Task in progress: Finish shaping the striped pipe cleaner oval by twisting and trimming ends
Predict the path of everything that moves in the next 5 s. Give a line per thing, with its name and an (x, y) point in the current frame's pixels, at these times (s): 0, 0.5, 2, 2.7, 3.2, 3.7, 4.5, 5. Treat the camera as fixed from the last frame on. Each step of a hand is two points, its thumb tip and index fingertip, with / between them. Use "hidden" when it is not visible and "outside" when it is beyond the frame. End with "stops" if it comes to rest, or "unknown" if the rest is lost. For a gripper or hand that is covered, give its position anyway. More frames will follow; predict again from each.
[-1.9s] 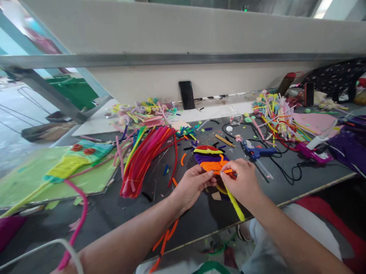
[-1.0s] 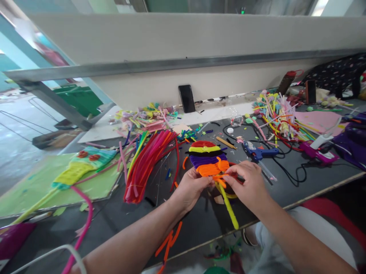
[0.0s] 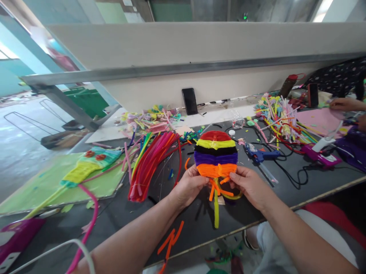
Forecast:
striped pipe cleaner oval: (216, 155) (222, 161) (215, 162) (221, 162) (217, 155) (221, 155) (214, 151) (215, 151)
left hand: (211, 181)/(212, 170) (209, 170)/(211, 156) (205, 178)/(203, 184) (202, 162)/(203, 168) (209, 174)/(213, 170) (213, 178)/(217, 173) (213, 178)/(216, 172) (210, 174)/(216, 174)
right hand: (228, 175)/(226, 176) (225, 175)/(227, 180) (222, 179)/(221, 174) (226, 174)/(226, 169) (222, 180)/(222, 176) (226, 180)/(227, 176) (222, 174)/(222, 170) (224, 174)/(222, 170)

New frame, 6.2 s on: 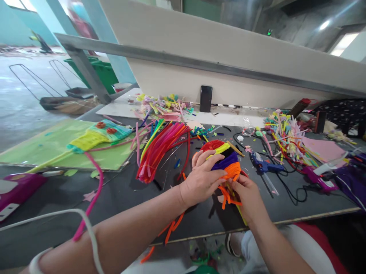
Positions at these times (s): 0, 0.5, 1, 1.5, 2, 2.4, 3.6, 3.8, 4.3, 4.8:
striped pipe cleaner oval: (224, 159) (226, 164) (228, 164) (226, 163) (226, 165) (227, 165) (230, 155) stops
left hand: (222, 180)/(227, 175) (221, 181)/(222, 181) (225, 186)/(225, 186) (222, 181)/(222, 184) (221, 179)/(222, 182) (223, 181)/(224, 184) unknown
right hand: (228, 180)/(226, 178) (229, 180)/(227, 182) (230, 178)/(229, 181) (230, 178)/(227, 180) (229, 177)/(229, 181) (229, 177)/(229, 180) (236, 176)/(237, 167) (236, 176)/(237, 168) (233, 177)/(235, 170) (234, 177)/(236, 170)

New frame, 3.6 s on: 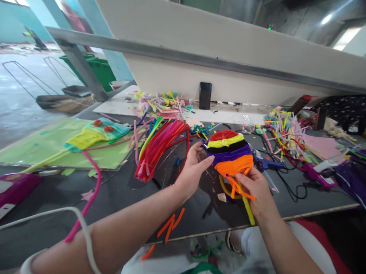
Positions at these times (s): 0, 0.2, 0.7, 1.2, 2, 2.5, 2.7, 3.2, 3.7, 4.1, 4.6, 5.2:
right hand: (236, 174)/(237, 164) (236, 174)/(237, 166) (233, 175)/(235, 168) (234, 175)/(236, 168) (233, 176)/(236, 168) (231, 176)/(233, 171) (231, 176)/(232, 171) (232, 176)/(233, 169) (231, 177)/(233, 170) (232, 176)/(234, 168) (237, 176)/(234, 169) (244, 169)/(240, 173)

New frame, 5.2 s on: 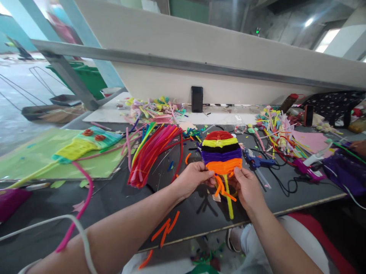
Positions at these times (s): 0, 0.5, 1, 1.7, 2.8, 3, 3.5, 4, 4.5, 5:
left hand: (217, 173)/(217, 174) (217, 172)/(217, 173) (214, 170)/(215, 169) (214, 173)/(216, 170) (216, 172)/(217, 173) (217, 173)/(218, 169) (215, 170)/(219, 167) (210, 163)/(211, 169) stops
right hand: (235, 168)/(232, 172) (233, 170)/(231, 170) (237, 167)/(231, 167) (233, 171)/(234, 171) (228, 174)/(229, 170) (228, 173)/(230, 169) (229, 173)/(230, 169) (229, 172)/(228, 170) (232, 169)/(231, 172) (237, 168)/(237, 162)

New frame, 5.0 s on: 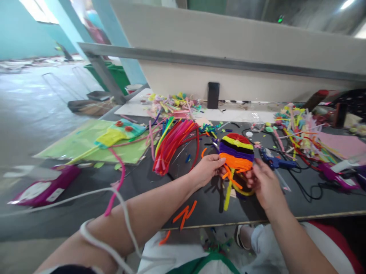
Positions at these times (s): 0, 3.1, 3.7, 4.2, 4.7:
striped pipe cleaner oval: (236, 153) (231, 160) (231, 158) (228, 161) (225, 164)
bundle of mostly red pipe cleaners: (172, 143) (165, 146) (168, 140) (181, 137) (181, 137)
single red pipe cleaner: (198, 147) (198, 147) (198, 147) (196, 140) (194, 133)
right hand: (256, 166)/(256, 161) (161, 174)/(158, 168) (146, 164)/(148, 164) unknown

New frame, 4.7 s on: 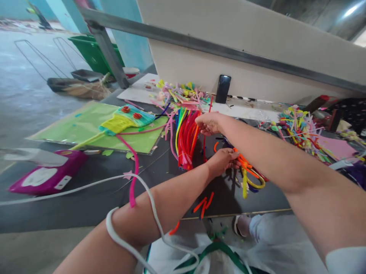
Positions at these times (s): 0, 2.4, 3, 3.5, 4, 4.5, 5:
striped pipe cleaner oval: (240, 158) (248, 153) (260, 136) (258, 136) (260, 138) (261, 141) (261, 142)
single red pipe cleaner: (207, 126) (207, 106) (335, 146) (288, 181) (278, 178) (277, 180) (273, 181)
left hand: (241, 154)/(242, 157) (243, 156)/(239, 159) (244, 150)/(245, 151) (243, 149)/(244, 150) (247, 154)/(249, 151) (254, 163)/(255, 156) (254, 158)/(254, 157)
right hand: (195, 128)/(196, 128) (214, 107)/(215, 107) (344, 145)/(337, 145) (277, 159)/(273, 155) (269, 160)/(267, 159) (268, 162)/(267, 162) (264, 163)/(262, 160)

